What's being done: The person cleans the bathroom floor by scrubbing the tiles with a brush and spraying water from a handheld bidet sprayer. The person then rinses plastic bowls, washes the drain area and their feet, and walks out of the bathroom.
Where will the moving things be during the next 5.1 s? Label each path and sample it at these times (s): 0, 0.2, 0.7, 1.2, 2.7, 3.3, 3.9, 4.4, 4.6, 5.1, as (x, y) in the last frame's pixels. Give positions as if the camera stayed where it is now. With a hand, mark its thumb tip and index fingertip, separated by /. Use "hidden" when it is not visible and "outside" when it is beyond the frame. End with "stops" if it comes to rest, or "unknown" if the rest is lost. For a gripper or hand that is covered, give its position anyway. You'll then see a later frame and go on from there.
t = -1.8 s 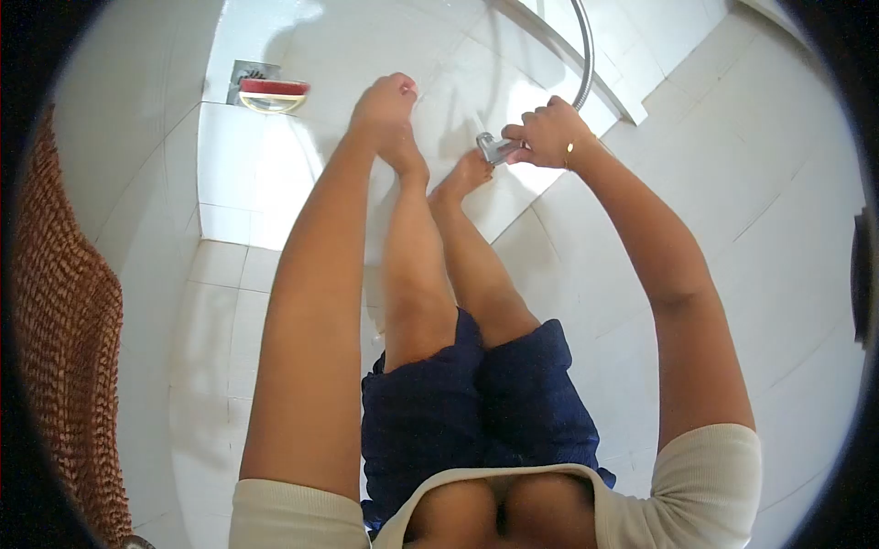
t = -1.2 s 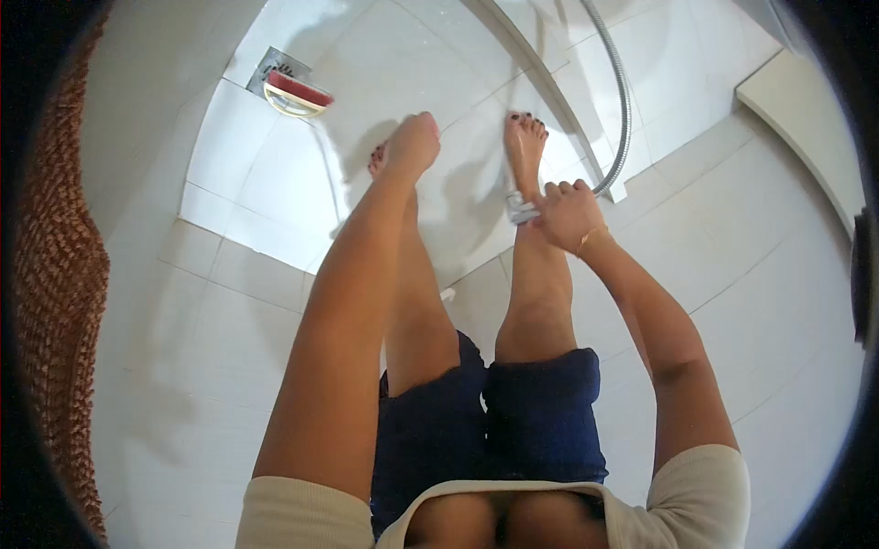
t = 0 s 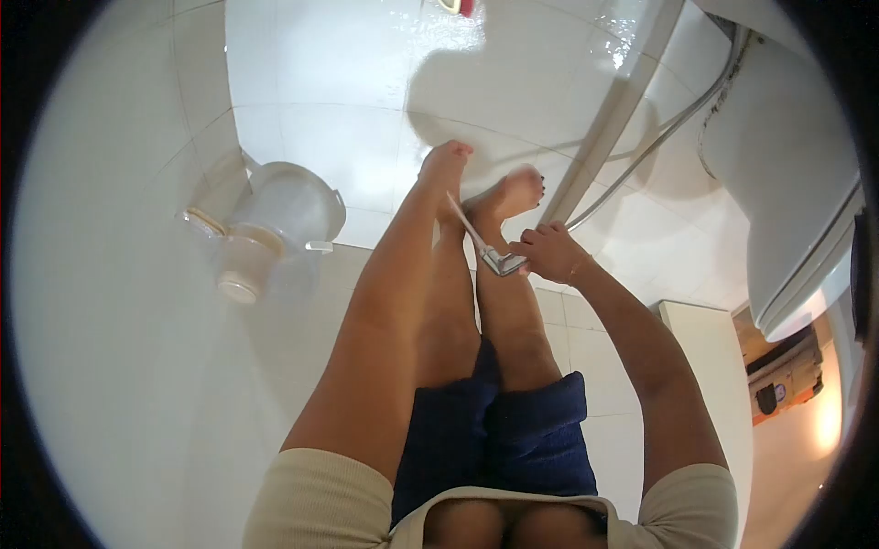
chrome handheld bidet sprayer: (504, 262) (482, 252) (540, 207) (586, 178) (632, 20) (493, 153) (484, 136) (416, 11) outside (600, 112)
yellow scrub brush with red bristles: (459, 5) (459, 5) (459, 5) (459, 5) (459, 5) outside outside outside outside outside
left hand: (462, 152)/(467, 152) (442, 169)/(449, 166) (498, 129)/(501, 126) (544, 87)/(540, 87) outside outside outside outside outside outside
right hand: (522, 273)/(515, 249) (500, 264)/(491, 240) (546, 230)/(555, 204) (590, 205)/(599, 180) (646, 37)/(624, 23) (510, 166)/(504, 145) (503, 149)/(496, 125) (435, 34)/(435, 8) (473, 3)/outside (602, 123)/(602, 119)

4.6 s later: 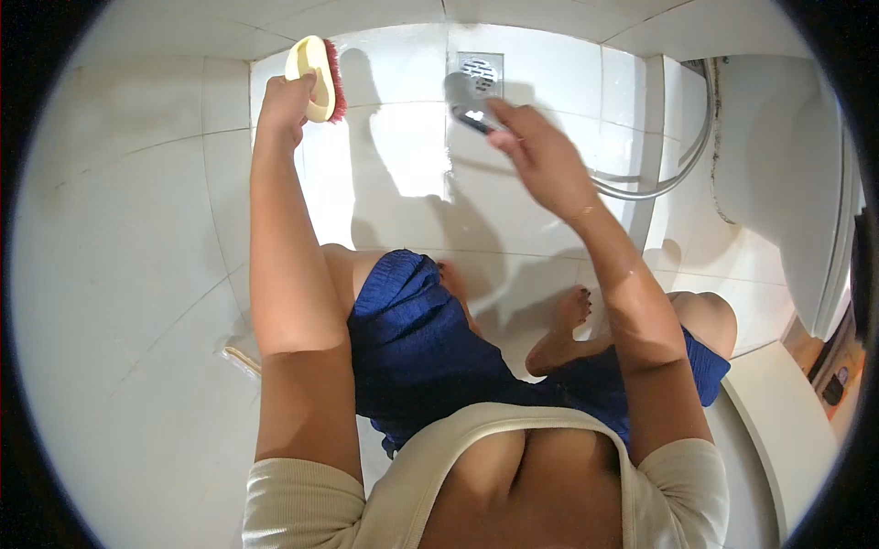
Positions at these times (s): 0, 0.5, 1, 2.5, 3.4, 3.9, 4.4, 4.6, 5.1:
chrome handheld bidet sprayer: (474, 115) (627, 215) (572, 214) (509, 250) (492, 227) (484, 224) (419, 249) (381, 239) (288, 215)
yellow scrub brush with red bristles: (316, 78) (328, 73) (327, 74) (330, 73) (378, 40) (356, 67) (328, 18) (350, 8) (320, 10)
left hand: (313, 70)/(313, 83) (322, 64)/(322, 73) (321, 66)/(320, 75) (324, 64)/(323, 74) (364, 42)/(376, 42) (342, 50)/(343, 64) (342, 33)/(326, 37) (355, 30)/(334, 30) (327, 30)/(305, 33)
right hand: (493, 136)/(494, 103) (633, 228)/(629, 221) (575, 230)/(582, 213) (529, 265)/(526, 233) (505, 248)/(506, 220) (501, 241)/(500, 213) (445, 261)/(433, 245) (396, 243)/(382, 233) (304, 222)/(294, 200)

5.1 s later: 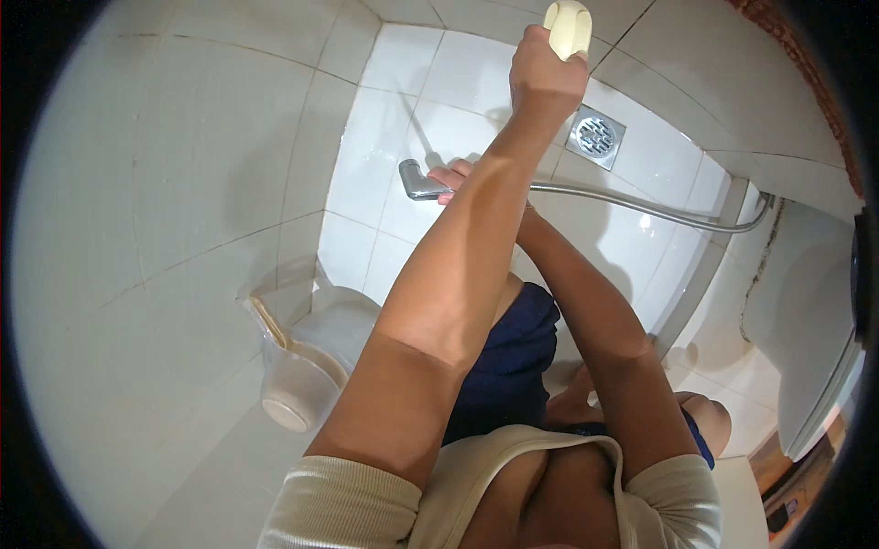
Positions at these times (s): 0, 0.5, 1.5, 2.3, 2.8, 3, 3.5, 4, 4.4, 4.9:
chrome handheld bidet sprayer: (423, 185) (460, 150) (557, 225) (539, 219) (552, 212) (554, 213) (580, 218) (588, 224) (567, 232) (566, 238)
yellow scrub brush with red bristles: (569, 29) (571, 26) (454, 106) (381, 45) (554, 67) (588, 86) (631, 106) (529, 67) (393, 147) (348, 182)
left hand: (576, 53)/(548, 39) (586, 52)/(558, 40) (461, 117)/(452, 116) (387, 56)/(370, 59) (540, 78)/(536, 71) (575, 97)/(576, 84) (615, 110)/(621, 101) (516, 82)/(506, 74) (398, 149)/(390, 151) (354, 180)/(351, 183)
right hand: (440, 200)/(433, 173) (474, 180)/(478, 157) (565, 248)/(570, 219) (550, 236)/(555, 208) (562, 231)/(567, 205) (562, 235)/(569, 207) (587, 241)/(594, 211) (598, 246)/(601, 220) (574, 248)/(574, 226) (573, 255)/(575, 230)

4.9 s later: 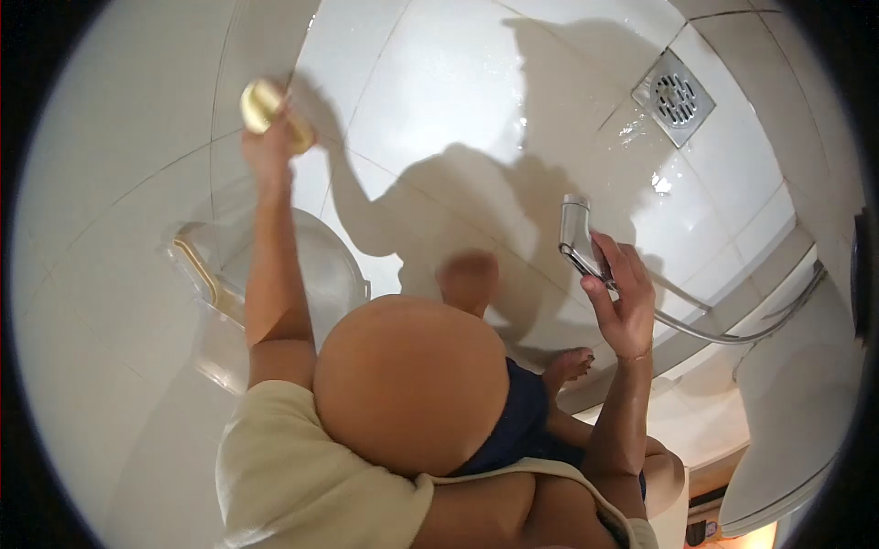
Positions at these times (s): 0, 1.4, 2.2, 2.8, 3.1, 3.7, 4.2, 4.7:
chrome handheld bidet sprayer: (580, 247) (636, 278) (623, 210) (616, 204) (609, 203) (612, 199) stops
yellow scrub brush with red bristles: (272, 113) (618, 191) (575, 232) stops
left hand: (286, 105)/(286, 108) (626, 220)/(624, 190) (639, 246)/(652, 215) (632, 235)/(643, 212) (625, 237)/(637, 211) (630, 230)/(640, 206) (630, 217)/(635, 196) (630, 221)/(635, 199)
right hand: (582, 277)/(598, 237) (643, 317)/(654, 268) (715, 145)/(722, 134) (667, 110)/(662, 89) (719, 154)/(720, 141) (675, 123)/(676, 114) (731, 136)/(742, 124) (693, 144)/(703, 126)

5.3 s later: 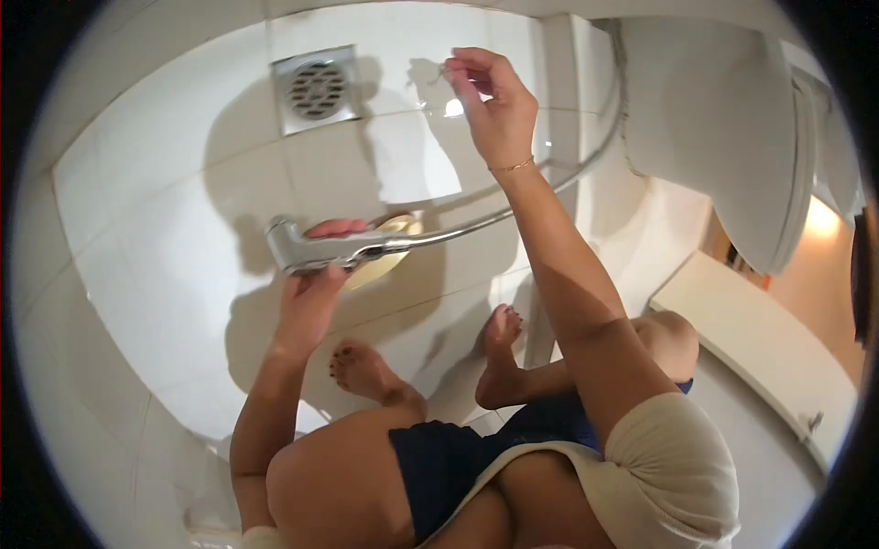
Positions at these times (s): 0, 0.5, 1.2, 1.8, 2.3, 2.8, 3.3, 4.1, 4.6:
chrome handheld bidet sprayer: (316, 251) (320, 230) (265, 302) (282, 293) outside hidden (66, 447) (141, 287) hidden
clear plastic bucket: (236, 470) (236, 470) (236, 470) (262, 474) (145, 368) (84, 276) (96, 345) (102, 503) (110, 439)
beige and clear plastic water dipper: (210, 535) (210, 535) (210, 535) (260, 533) (122, 476) hidden hidden (114, 509) hidden
left hand: (344, 262)/(348, 222) (335, 235)/(342, 206) outside (317, 533)/(315, 524) (214, 495)/(211, 478) (112, 442)/(117, 431) (129, 501)/(117, 484) outside (156, 539)/(150, 536)
right hand: (457, 77)/(460, 58) (605, 69)/(606, 61) (319, 359)/(309, 291) (308, 344)/(294, 276) outside unknown

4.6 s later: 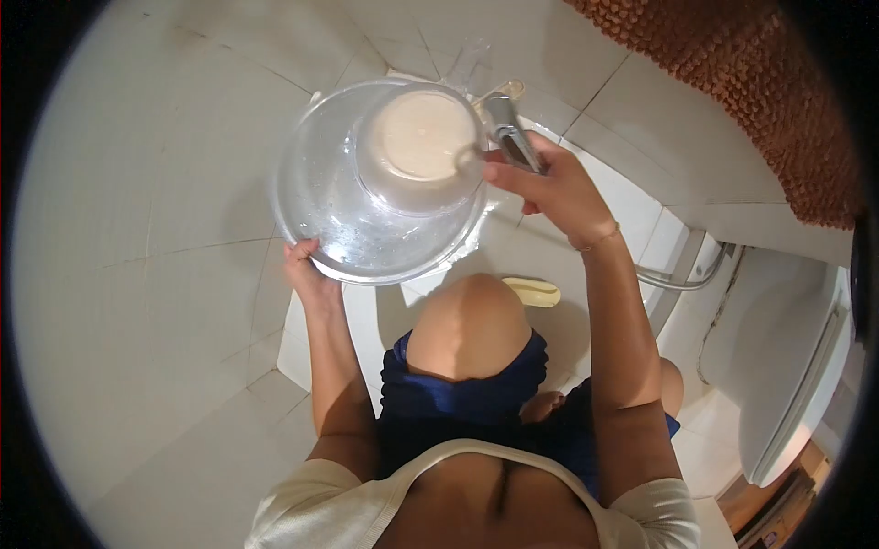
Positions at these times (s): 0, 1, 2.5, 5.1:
chrome handheld bidet sprayer: (511, 135) (581, 192) (292, 244) (407, 446)
clear plastic bucket: (374, 188) (408, 123) (465, 109) (465, 109)
beige and clear plastic water dipper: (420, 145) (374, 131) (279, 148) hidden
left hand: (315, 237)/(304, 233) (331, 164)/(341, 155) (352, 459)/(361, 463) (338, 411)/(334, 410)
right hand: (486, 172)/(499, 164) (591, 212)/(580, 213) (286, 227)/(299, 255) (392, 443)/(412, 442)

